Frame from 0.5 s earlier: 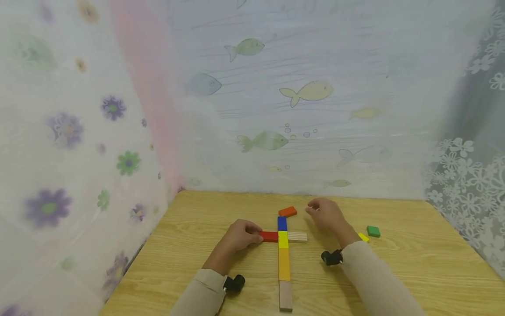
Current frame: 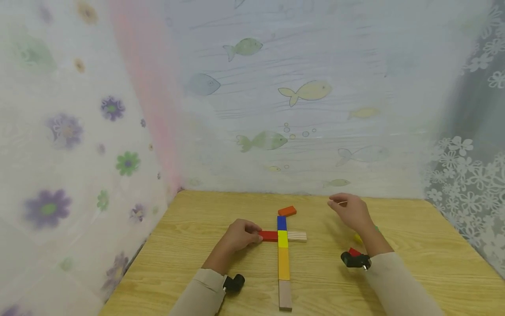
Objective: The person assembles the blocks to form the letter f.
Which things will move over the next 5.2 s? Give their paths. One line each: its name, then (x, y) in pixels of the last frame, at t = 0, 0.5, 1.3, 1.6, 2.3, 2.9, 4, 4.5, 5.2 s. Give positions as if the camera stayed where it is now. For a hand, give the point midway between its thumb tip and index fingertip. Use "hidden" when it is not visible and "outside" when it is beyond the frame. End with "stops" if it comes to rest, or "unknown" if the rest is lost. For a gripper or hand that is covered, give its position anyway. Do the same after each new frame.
small green block: (372, 230) (372, 230) (372, 230) (373, 230) (373, 229) (373, 228) (361, 216) (347, 212) (332, 212)
right hand: (326, 200) (358, 205) (370, 224) (370, 226) (371, 229) (371, 228) (359, 217) (345, 213) (330, 212)

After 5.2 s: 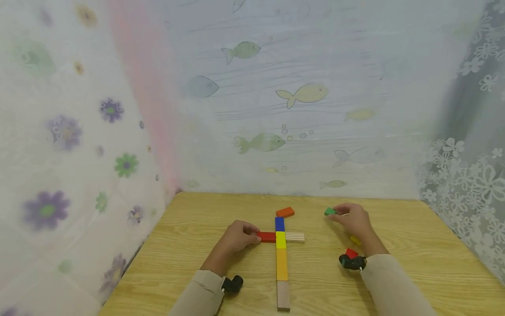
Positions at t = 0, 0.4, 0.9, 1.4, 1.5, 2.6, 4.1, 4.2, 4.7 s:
small green block: (330, 212) (325, 211) (313, 209) (308, 209) (307, 209) (300, 210) stops
right hand: (328, 213) (323, 213) (312, 211) (307, 211) (306, 210) (300, 211) stops

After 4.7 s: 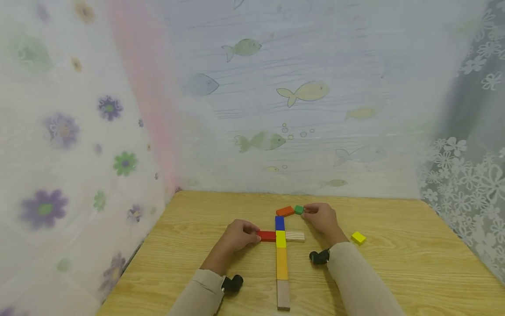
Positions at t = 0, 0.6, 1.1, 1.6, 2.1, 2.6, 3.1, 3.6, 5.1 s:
right hand: (300, 211) (301, 208) (310, 203) (335, 209) (351, 217) (350, 226) (350, 229) (352, 233) (347, 231)

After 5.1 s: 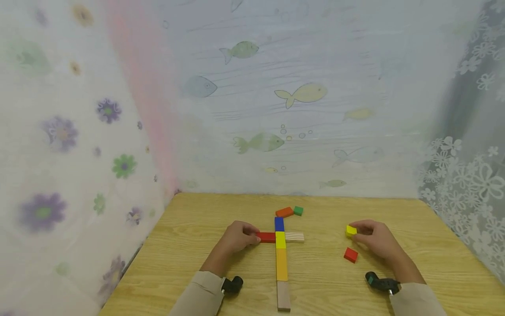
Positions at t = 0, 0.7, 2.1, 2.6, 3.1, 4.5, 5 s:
small yellow block: (351, 232) (339, 223) (321, 214) (316, 214) (309, 215) stops
right hand: (347, 231) (335, 224) (318, 213) (313, 215) (307, 216) stops

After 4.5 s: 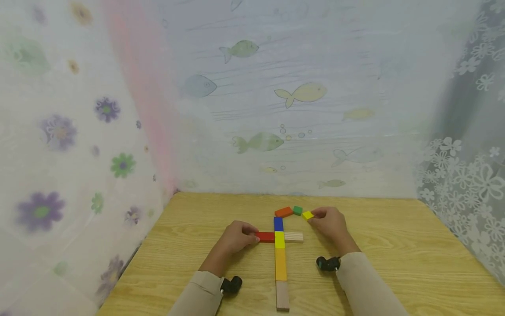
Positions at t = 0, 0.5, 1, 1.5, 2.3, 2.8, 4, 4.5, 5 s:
right hand: (308, 217) (308, 217) (308, 217) (307, 217) (308, 216) (309, 217) (343, 241) (350, 249) (349, 254)

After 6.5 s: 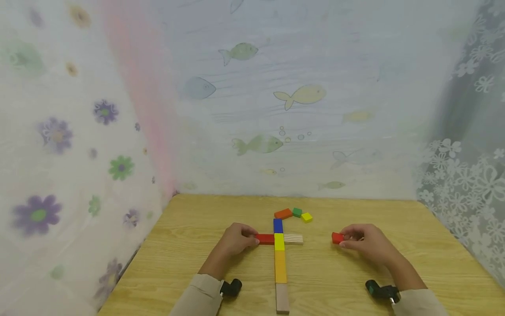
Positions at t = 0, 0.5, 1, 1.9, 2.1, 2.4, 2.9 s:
small red block: (338, 239) (330, 226) (320, 215) (316, 225) stops
right hand: (337, 239) (329, 226) (320, 215) (315, 224) stops

